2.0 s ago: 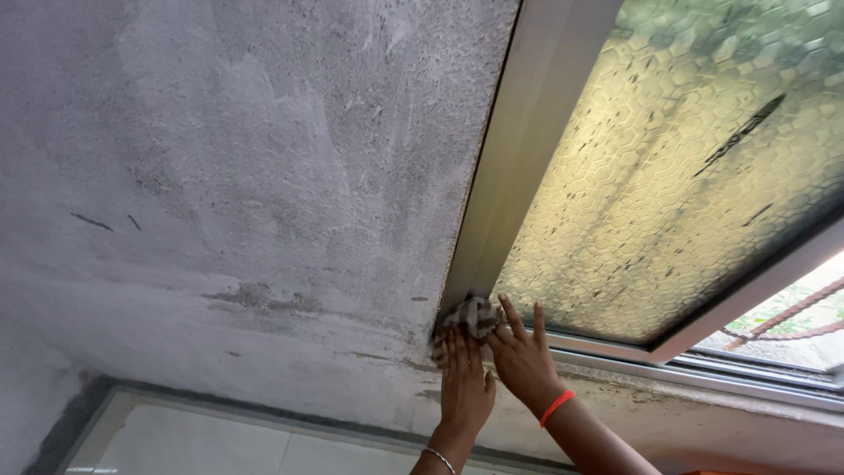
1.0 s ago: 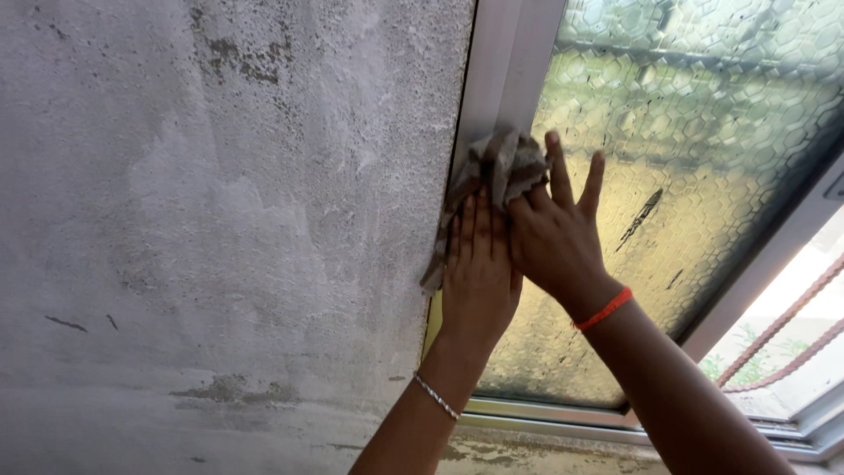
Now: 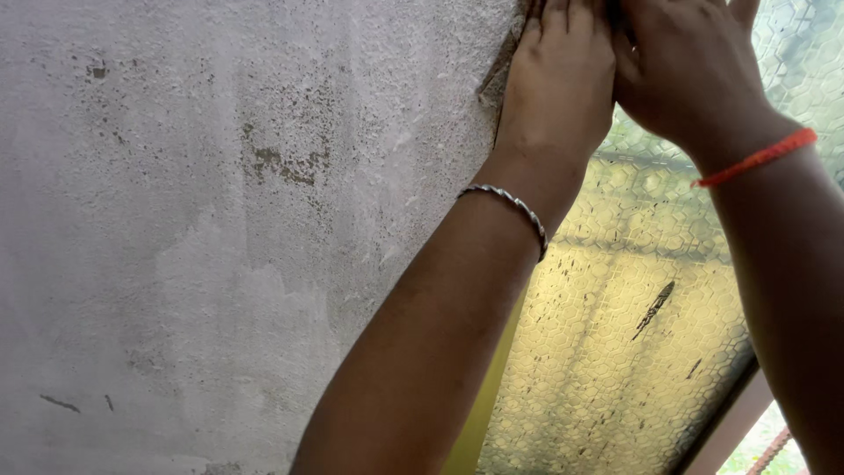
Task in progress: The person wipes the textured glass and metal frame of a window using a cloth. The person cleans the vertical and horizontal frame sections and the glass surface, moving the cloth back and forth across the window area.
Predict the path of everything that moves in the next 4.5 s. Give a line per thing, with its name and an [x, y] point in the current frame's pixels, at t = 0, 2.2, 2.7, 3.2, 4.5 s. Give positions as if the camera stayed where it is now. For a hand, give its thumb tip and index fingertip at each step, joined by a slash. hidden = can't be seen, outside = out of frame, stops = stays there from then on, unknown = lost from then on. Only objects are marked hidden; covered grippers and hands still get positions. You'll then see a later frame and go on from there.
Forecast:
grey cleaning cloth: [501, 69] outside outside outside outside
left hand: [589, 77]/[580, 11] outside outside outside outside
right hand: [629, 42]/[627, 38] outside outside outside outside

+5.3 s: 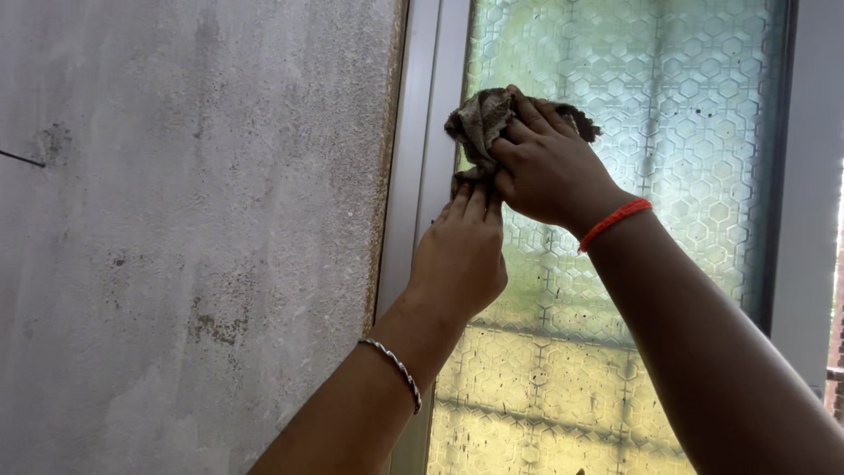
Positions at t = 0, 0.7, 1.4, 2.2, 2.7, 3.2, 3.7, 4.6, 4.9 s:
grey cleaning cloth: [498, 127] [481, 154] [466, 147] [570, 129] [726, 197] [638, 163] [573, 216] [489, 261] [486, 230]
left hand: [487, 240]/[488, 188] [471, 244]/[469, 196] [472, 216]/[470, 160] [636, 157]/[647, 102] [691, 258]/[716, 209] [619, 208]/[638, 158] [554, 273]/[564, 223] [485, 348]/[477, 285] [492, 311]/[489, 252]
right hand: [494, 167]/[497, 147] [487, 182]/[496, 171] [475, 215]/[470, 155] unknown

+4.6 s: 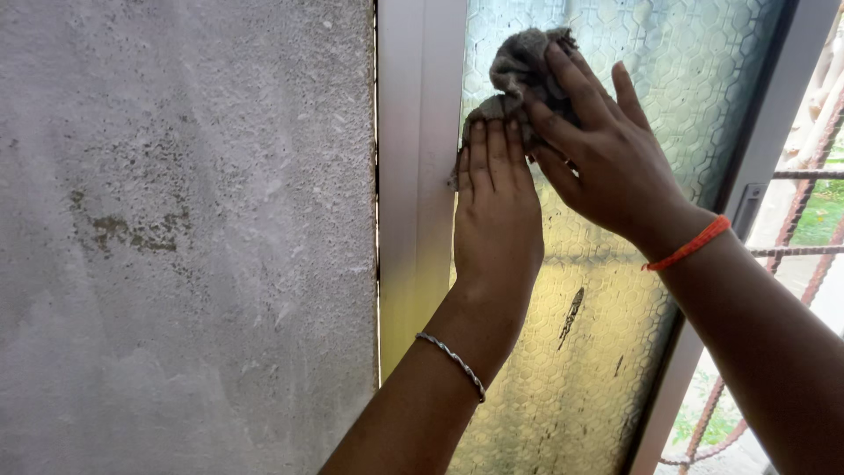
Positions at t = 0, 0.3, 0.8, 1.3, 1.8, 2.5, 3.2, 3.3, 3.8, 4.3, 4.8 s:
grey cleaning cloth: [522, 84] [518, 42] [515, 168] [533, 105] [718, 44] [749, 94] [699, 84] [658, 93] [693, 98] [515, 85] [484, 228]
left hand: [514, 189]/[508, 117] [519, 148]/[516, 74] [494, 263]/[505, 197] [504, 203]/[523, 140] [663, 137]/[690, 66] [719, 173]/[733, 117] [656, 153]/[679, 96] [633, 169]/[645, 116] [635, 170]/[668, 113] [531, 169]/[507, 111] [523, 330]/[484, 280]
right hand: [535, 144]/[520, 95] [543, 87]/[530, 35] [531, 219]/[516, 181] [550, 155]/[537, 106] [710, 83]/[735, 23] [764, 135]/[771, 98] [705, 113]/[717, 54] [666, 139]/[674, 81] [685, 138]/[715, 72] [535, 127]/[529, 64] [498, 274]/[484, 235]

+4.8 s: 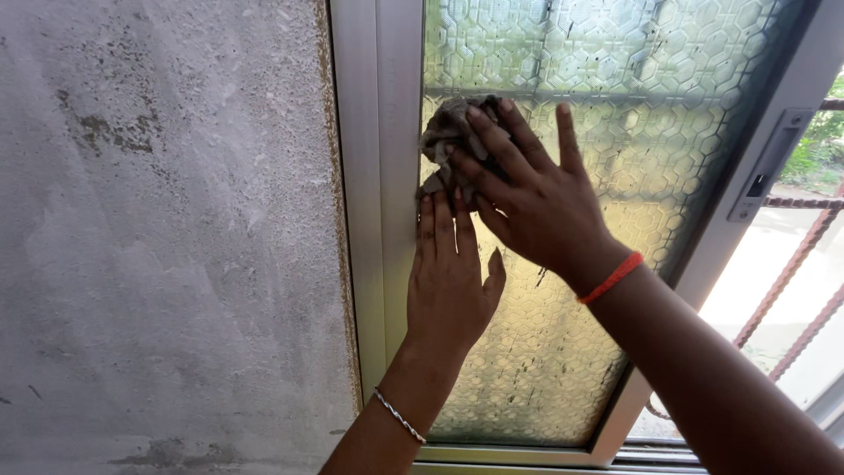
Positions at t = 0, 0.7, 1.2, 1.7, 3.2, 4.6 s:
grey cleaning cloth: [459, 145] [559, 176] [604, 319] [611, 362] [590, 447] [475, 381]
sliding textured glass window panel with black streak: [580, 145] [580, 145] [580, 145] [580, 145] [580, 145] [536, 249]
left hand: [494, 256]/[456, 200] [546, 262]/[537, 203] [571, 366]/[590, 320] [594, 411]/[608, 374] outside/[590, 462] [467, 425]/[452, 384]
right hand: [471, 196]/[456, 152] [556, 215]/[571, 167] [602, 341]/[624, 310] [633, 391]/[633, 373] [615, 474]/[608, 453] [481, 394]/[488, 369]

